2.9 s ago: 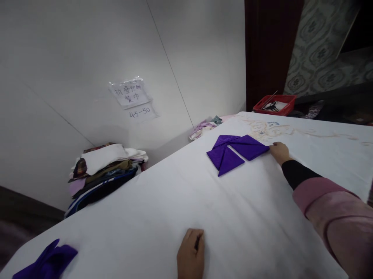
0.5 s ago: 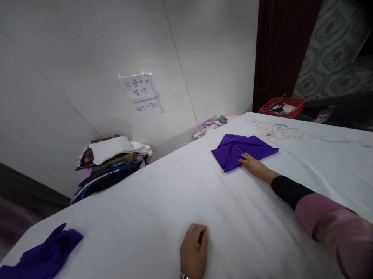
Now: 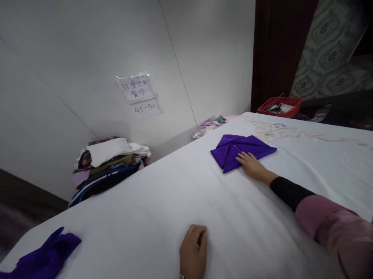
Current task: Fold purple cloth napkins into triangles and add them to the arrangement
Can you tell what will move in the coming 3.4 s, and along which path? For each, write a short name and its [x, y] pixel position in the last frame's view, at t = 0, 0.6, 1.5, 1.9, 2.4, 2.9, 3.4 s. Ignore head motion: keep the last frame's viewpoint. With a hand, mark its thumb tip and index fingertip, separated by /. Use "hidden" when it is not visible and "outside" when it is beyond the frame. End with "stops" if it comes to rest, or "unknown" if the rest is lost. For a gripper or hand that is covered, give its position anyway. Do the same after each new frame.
right hand: [243, 165]/[235, 158] [242, 161]/[241, 154] [253, 160]/[248, 154] [254, 160]/[247, 153] [257, 161]/[255, 153] [270, 158]/[269, 151] [266, 158]/[266, 151]

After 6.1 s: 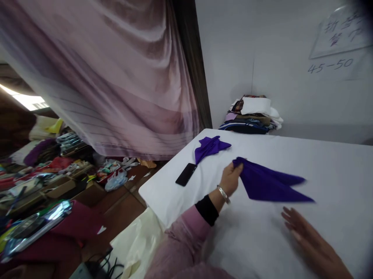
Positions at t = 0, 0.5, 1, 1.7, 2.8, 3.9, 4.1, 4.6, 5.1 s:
purple cloth napkin: [267, 184] [293, 248] [289, 228] [308, 246] [312, 256] [316, 253] [314, 253] [316, 257] [314, 255]
left hand: [242, 164]/[246, 161] [265, 201]/[263, 202] [264, 201]/[263, 193] [272, 213]/[266, 197] [277, 220]/[279, 220] [295, 238]/[299, 235] [290, 231]/[293, 235] [299, 245]/[308, 248] [271, 212]/[268, 205]
right hand: [301, 242]/[293, 218] [330, 234]/[292, 221] [322, 238]/[300, 217] [348, 230]/[347, 228] [356, 231]/[355, 219] [299, 237]/[288, 225] [297, 238]/[291, 223] [298, 236]/[296, 229] [351, 238]/[339, 232]

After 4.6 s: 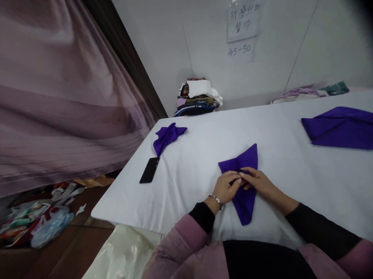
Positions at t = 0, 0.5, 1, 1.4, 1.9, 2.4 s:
purple cloth napkin: [244, 180] [244, 179] [257, 172] [258, 167] [252, 175] [243, 177]
left hand: [240, 180]/[244, 179] [224, 169]/[222, 165] [230, 175]/[231, 168] [235, 180]/[237, 177] [209, 169]/[212, 169] unknown
right hand: [238, 174]/[238, 171] [259, 161]/[255, 161] [280, 152]/[277, 153] [289, 154]/[287, 155] [275, 159]/[274, 163] [278, 158]/[277, 160]

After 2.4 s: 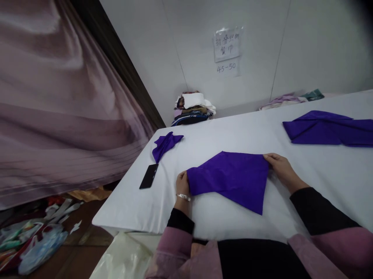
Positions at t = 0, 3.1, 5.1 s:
right hand: [262, 156]/[262, 159] [267, 157]/[272, 148] [271, 171]/[271, 161]

